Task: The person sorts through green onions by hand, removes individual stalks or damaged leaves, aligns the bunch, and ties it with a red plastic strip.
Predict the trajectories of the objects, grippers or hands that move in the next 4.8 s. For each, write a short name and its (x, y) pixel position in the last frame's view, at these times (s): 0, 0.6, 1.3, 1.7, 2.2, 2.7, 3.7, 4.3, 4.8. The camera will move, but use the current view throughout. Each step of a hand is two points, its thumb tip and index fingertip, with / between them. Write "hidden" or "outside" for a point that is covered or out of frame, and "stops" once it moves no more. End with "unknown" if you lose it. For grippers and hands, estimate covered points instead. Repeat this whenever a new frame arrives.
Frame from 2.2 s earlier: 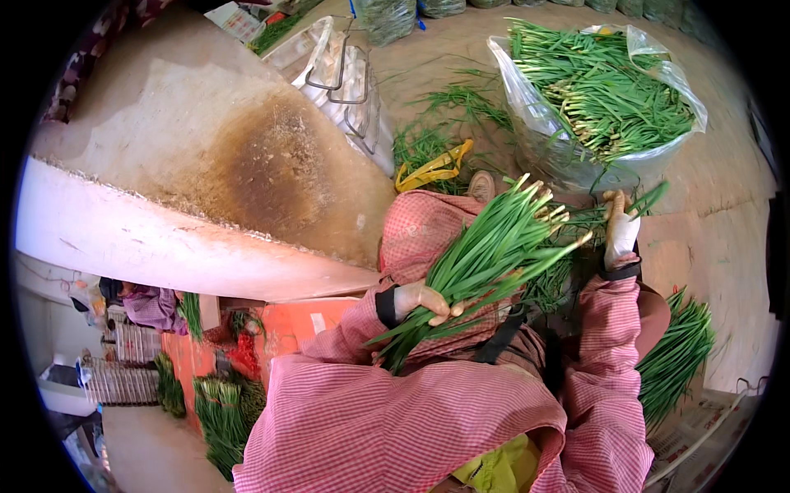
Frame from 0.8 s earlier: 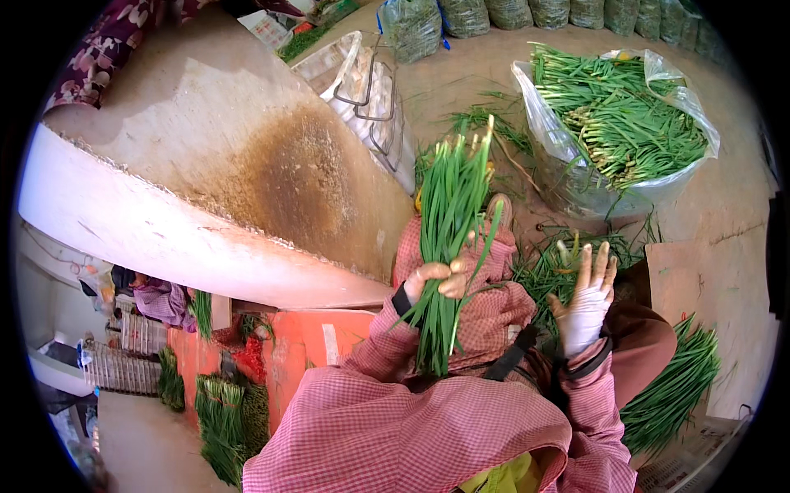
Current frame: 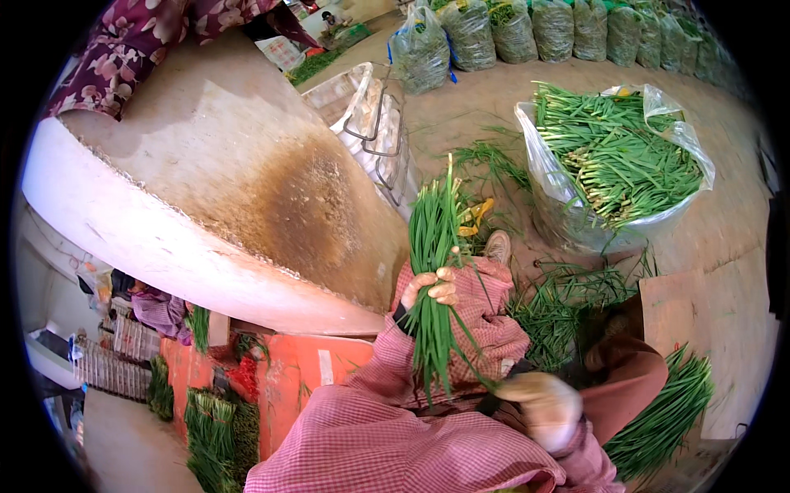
bunch of green onions: (433, 261) (462, 278) (459, 299) (455, 305) (450, 299) (458, 309) (475, 318) stops
single green onion stalk: hidden hidden (554, 330) (586, 325) (581, 324) (569, 348) (572, 327) (600, 290) (588, 296)
left hand: (432, 282)/(458, 250) (410, 359)/(464, 327) (417, 365)/(458, 341) (423, 371)/(446, 352) (410, 340)/(417, 321) (418, 343)/(417, 311) (429, 350)/(433, 322) (436, 356)/(443, 333) (442, 345)/(457, 326)
right hand: (536, 404)/(524, 388) (523, 314)/(568, 243) (568, 284)/(559, 289) (569, 309)/(592, 278) (567, 308)/(573, 295) (560, 324)/(551, 321) (529, 322)/(543, 292) (582, 284)/(578, 290) (510, 323)/(514, 316)

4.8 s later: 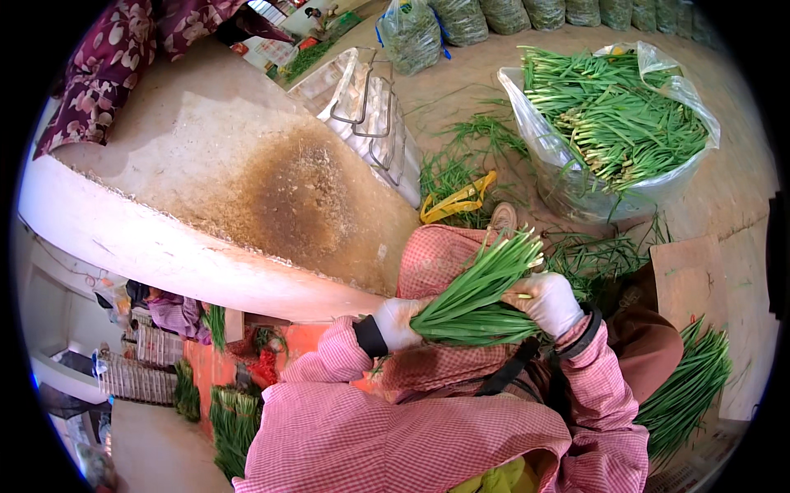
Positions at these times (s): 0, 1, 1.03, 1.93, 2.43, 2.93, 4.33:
bunch of green onions: (475, 299) (469, 293) (471, 294) (471, 177) (500, 308) (513, 353) (488, 346)
single green onion stalk: (590, 265) (564, 279) (552, 281) (561, 252) hidden hidden (583, 230)
left hand: (439, 326)/(455, 305) (416, 310)/(429, 283) (417, 310)/(430, 283) (415, 235)/(434, 219) (432, 348)/(457, 305) (465, 390)/(502, 361) (452, 352)/(477, 331)
right hand: (507, 299)/(512, 291) (544, 276)/(544, 272) (529, 285)/(526, 286) (560, 223)/(536, 222) (553, 259)/(517, 240) (566, 274)/(517, 274) (590, 239)/(577, 242)

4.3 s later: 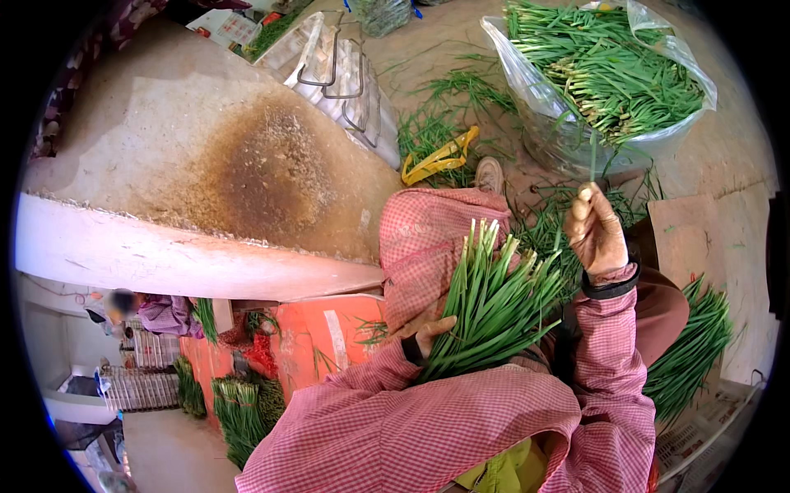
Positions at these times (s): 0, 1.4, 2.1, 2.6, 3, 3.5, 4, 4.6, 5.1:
left hand: (454, 320)/(478, 295) (464, 341)/(482, 336) (474, 351)/(502, 312) (470, 352)/(493, 329) (477, 343)/(494, 308) (477, 353)/(505, 323) (480, 342)/(499, 313) (481, 341)/(497, 307) (506, 337)/(507, 295)
right hand: (597, 194)/(583, 197) (611, 216)/(605, 204) (516, 318)/(510, 320) (641, 210)/(652, 208) (569, 270)/(521, 259) (556, 204)/(524, 205) (547, 294)/(545, 294) (618, 224)/(628, 211) (510, 281)/(549, 201)

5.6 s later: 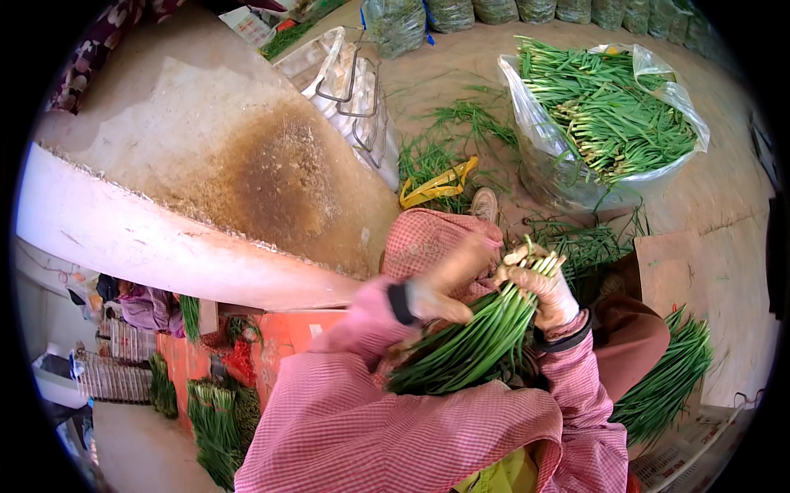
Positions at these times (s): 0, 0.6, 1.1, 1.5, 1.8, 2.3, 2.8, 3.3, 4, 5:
bunch of green onions: (479, 335) (501, 316) (504, 313) (510, 320) (506, 328) (490, 324) (503, 325) (500, 322) (490, 324) (455, 169)
left hand: (467, 320)/(485, 237) (505, 349)/(513, 320) (510, 343)/(511, 316) (505, 348)/(503, 314) (498, 368)/(521, 332) (478, 349)/(514, 301) (504, 355)/(512, 317) (501, 356)/(524, 313) (536, 300)/(543, 295) (400, 79)/(386, 66)
right hand: (513, 274)/(512, 259) (577, 231)/(569, 237) (530, 300)/(529, 290) (530, 278)/(522, 261) (610, 195)/(599, 186) (546, 320)/(550, 281) (550, 277)/(577, 228) (585, 272)/(603, 238) (522, 246)/(538, 189) (541, 221)/(537, 221)

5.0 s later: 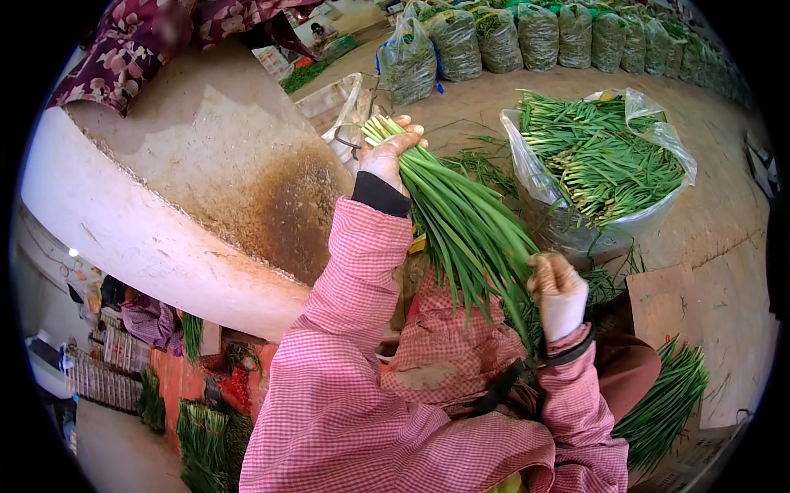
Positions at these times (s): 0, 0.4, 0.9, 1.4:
bunch of green onions: (459, 216) (475, 232) (489, 243) (432, 203)
left hand: (415, 134)/(403, 120) (433, 157)/(423, 146) (448, 172)/(437, 159) (464, 266)/(467, 256)
right hand: (534, 261)/(530, 262) (551, 238)/(542, 254) (507, 285)/(510, 280) (550, 331)/(564, 308)

